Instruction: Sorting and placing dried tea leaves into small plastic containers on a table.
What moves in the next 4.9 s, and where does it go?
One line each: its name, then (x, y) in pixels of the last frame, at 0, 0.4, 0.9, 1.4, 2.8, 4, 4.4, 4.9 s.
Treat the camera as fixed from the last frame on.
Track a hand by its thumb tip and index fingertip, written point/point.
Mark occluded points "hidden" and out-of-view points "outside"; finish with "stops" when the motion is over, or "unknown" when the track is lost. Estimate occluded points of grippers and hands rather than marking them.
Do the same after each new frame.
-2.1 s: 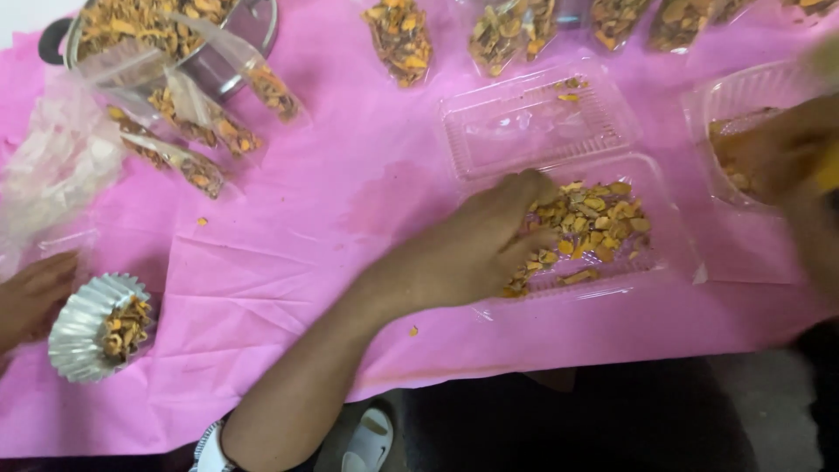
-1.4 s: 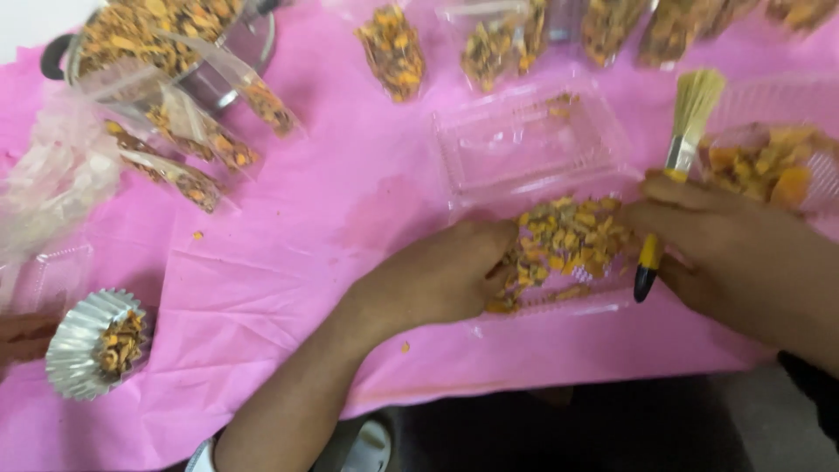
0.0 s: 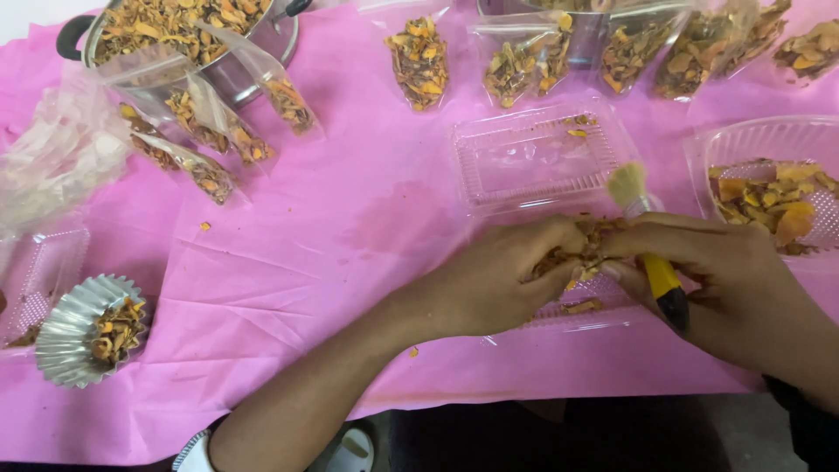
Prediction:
yellow-handled paintbrush: (652, 252) (647, 239) (674, 288) (712, 309) (660, 241) (703, 289) (707, 309) (815, 146)
dried orange slice: (586, 244) (582, 247) (569, 239) (573, 235) (607, 230) (573, 209) (564, 205) hidden
left hand: (575, 264)/(573, 266) (570, 250)/(557, 264) (559, 238)/(531, 258) (558, 234)/(536, 252) (583, 255)/(571, 264) (557, 220)/(533, 245) (552, 222)/(520, 244) (573, 278)/(547, 283)
right hand: (615, 280)/(600, 248) (600, 256)/(599, 250) (730, 410)/(675, 287) (732, 329)/(647, 312) (609, 244)/(615, 242) (729, 296)/(668, 256) (715, 297)/(661, 295) (751, 180)/(742, 175)

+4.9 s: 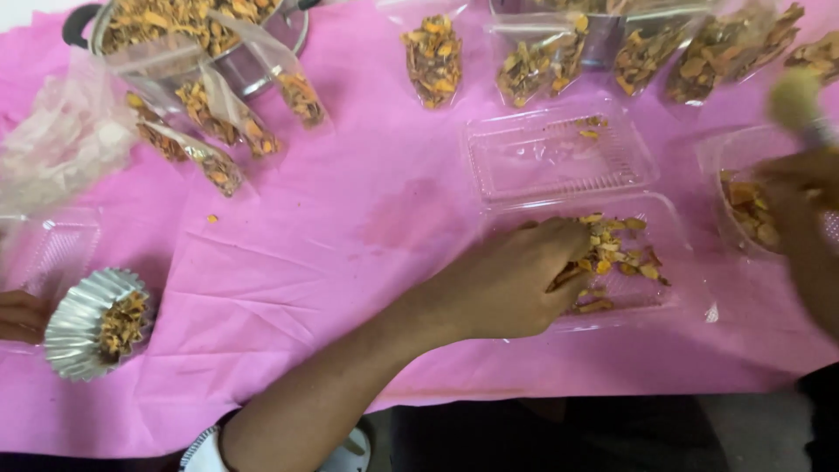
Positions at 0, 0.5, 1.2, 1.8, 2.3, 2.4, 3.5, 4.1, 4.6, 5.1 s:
yellow-handled paintbrush: (826, 151) (693, 263) (677, 217) (708, 327) (695, 310) (703, 320) (681, 272) (724, 361) (720, 365) (657, 281)
dried orange slice: hidden hidden (612, 237) (595, 203) (583, 207) (590, 196) (616, 255) (595, 228) (592, 235) (602, 266)
left hand: (589, 277)/(562, 282) (591, 263)/(562, 278) (596, 253)/(596, 259) (569, 230)/(562, 245) (567, 231)/(558, 245) (569, 227)/(559, 244) (609, 261)/(593, 272) (572, 251)/(582, 254) (579, 247)/(571, 254) (595, 273)/(604, 279)
right hand: (762, 184)/(752, 178) (663, 280)/(644, 241) (631, 233)/(627, 232) (716, 324)/(688, 286) (697, 314)/(673, 263) (695, 315)/(665, 278) (624, 262)/(620, 249) (697, 335)/(655, 304) (696, 327)/(657, 316) (609, 293)/(616, 266)

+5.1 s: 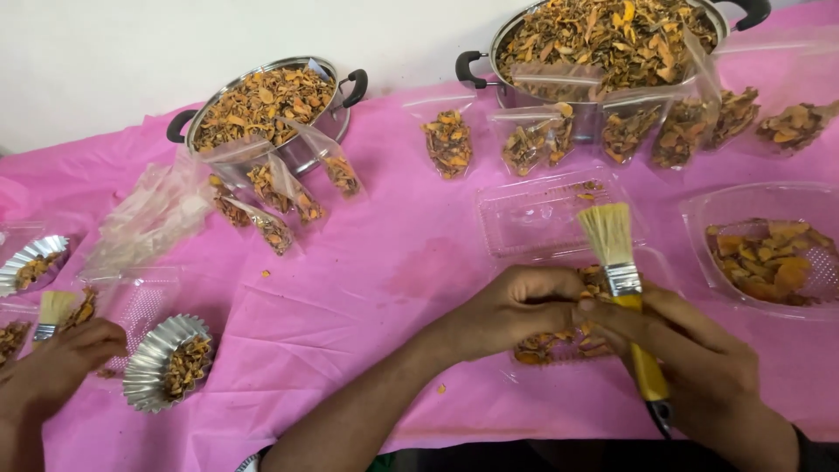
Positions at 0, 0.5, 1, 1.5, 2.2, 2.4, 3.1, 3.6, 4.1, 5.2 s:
yellow-handled paintbrush: (632, 319) (800, 223) (693, 263) (627, 245) (594, 245) (597, 239) (609, 245) (641, 231) (639, 238) (614, 252)
small bright yellow dried slice: hidden hidden hidden hidden hidden hidden hidden (589, 244) (577, 251) (563, 257)
left hand: (580, 313)/(587, 318) (563, 308)/(570, 288) (532, 286)/(529, 295) (515, 309)/(524, 307) (518, 309)/(527, 306) (521, 296)/(523, 304) (563, 272)/(561, 281) (578, 249)/(579, 257) (559, 261)/(554, 269) (555, 266)/(558, 268)
right hand: (595, 331)/(594, 306) (772, 247)/(753, 219) (668, 298)/(627, 266) (654, 295)/(585, 265) (624, 274)/(588, 269) (619, 272)/(601, 267) (632, 281)/(617, 288) (600, 251)/(593, 248) (612, 247)/(591, 234) (596, 289)/(575, 248)

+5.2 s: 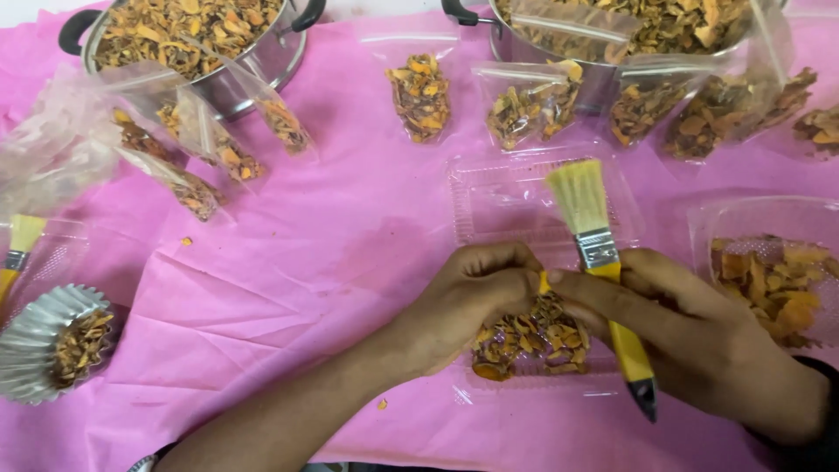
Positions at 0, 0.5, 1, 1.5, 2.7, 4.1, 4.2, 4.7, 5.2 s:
yellow-handled paintbrush: (610, 288) (647, 305) (694, 353) (653, 304) (638, 310) (663, 295) (661, 296) (685, 362) (645, 374)
small bright yellow dried slice: (544, 282) (570, 283) (530, 250) (570, 300) (725, 260) stops
pale orange dried slice: hidden hidden hidden hidden hidden (575, 282) (573, 283) (532, 261) (527, 251)
left hand: (532, 288)/(535, 294) (551, 301)/(545, 308) (527, 266)/(511, 283) (558, 304)/(548, 317) (490, 332)/(482, 339) (558, 297)/(573, 297) (557, 296)/(572, 300) (533, 270)/(525, 293) (531, 266)/(522, 275)
right hand: (578, 326)/(562, 278) (600, 299)/(583, 273) (659, 328)/(615, 281) (630, 298)/(603, 270) (599, 309)/(574, 284) (591, 291)/(584, 308) (591, 292)/(581, 303) (660, 349)/(620, 307) (626, 365)/(593, 319)

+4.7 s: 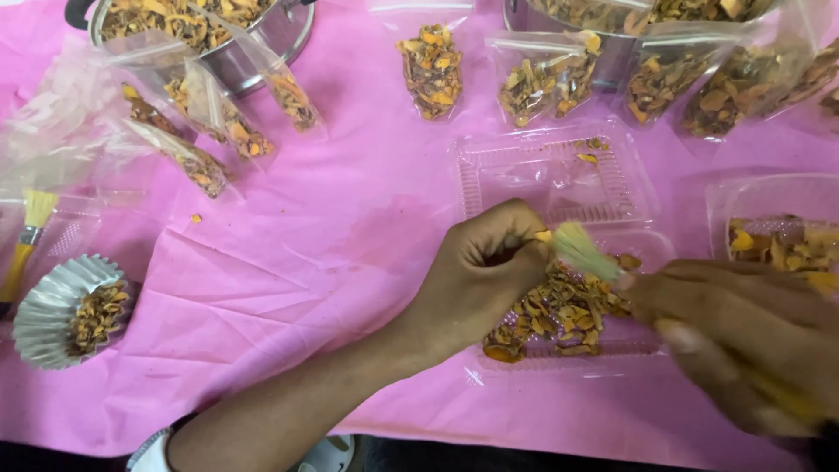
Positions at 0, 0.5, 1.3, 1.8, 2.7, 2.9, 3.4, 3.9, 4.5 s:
yellow-handled paintbrush: (701, 341) (659, 352) (678, 282) (668, 278) (710, 308) (714, 316) (706, 361) (805, 244) (674, 362)
pale orange dried slice: (545, 237) (540, 228) (588, 281) (590, 280) (553, 239) (558, 243) (551, 231) (667, 182) (778, 146)
left hand: (547, 247)/(538, 269) (543, 244)/(535, 252) (578, 285)/(575, 288) (581, 285)/(581, 288) (549, 257)/(530, 268) (551, 255)/(536, 270) (550, 242)/(548, 254) (647, 200)/(646, 212) (783, 152)/(771, 177)
right hand: (676, 327)/(635, 286) (640, 343)/(606, 297) (637, 290)/(617, 271) (608, 284)/(603, 281) (671, 319)/(657, 311) (704, 325)/(666, 265) (656, 318)/(636, 287) (753, 277)/(732, 192) (649, 354)/(601, 301)

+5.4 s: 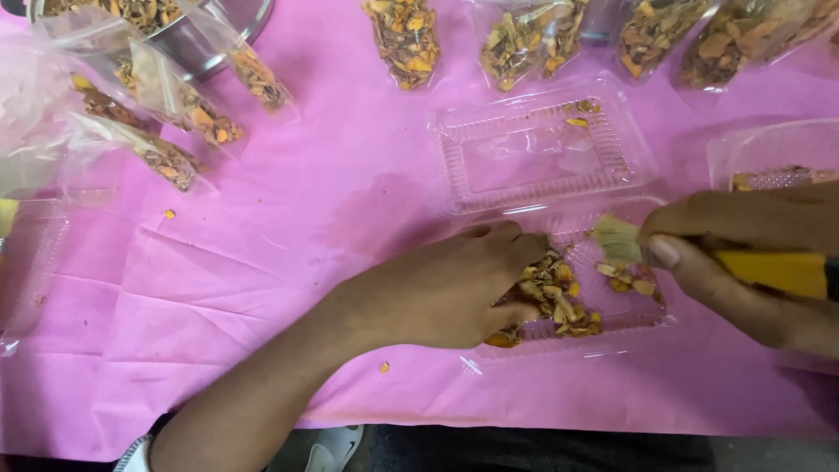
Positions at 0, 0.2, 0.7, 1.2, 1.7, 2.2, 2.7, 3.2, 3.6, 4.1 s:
yellow-handled paintbrush: (728, 262) (715, 254) (709, 251) (708, 255) (752, 250) (725, 293) (628, 345) (634, 349) (727, 278) (678, 278)
small pale dried slice: hidden hidden hidden hidden (534, 218) (534, 215) (589, 190) hidden hidden hidden
left hand: (522, 309)/(527, 285) (571, 319)/(529, 279) (485, 288)/(518, 296) (475, 298)/(502, 308) (522, 243)/(512, 259) (540, 247)/(516, 260) (585, 168)/(575, 185) outside/(818, 175) (556, 238)/(542, 215) (509, 279)/(514, 291)
right hand: (655, 239)/(638, 257) (626, 256)/(615, 243) (631, 245)/(617, 250) (634, 251)/(619, 247) (699, 228)/(662, 215) (677, 274)/(637, 249) (593, 329)/(586, 317) (594, 333)/(601, 332) (672, 268)/(643, 260) (625, 267)/(613, 276)

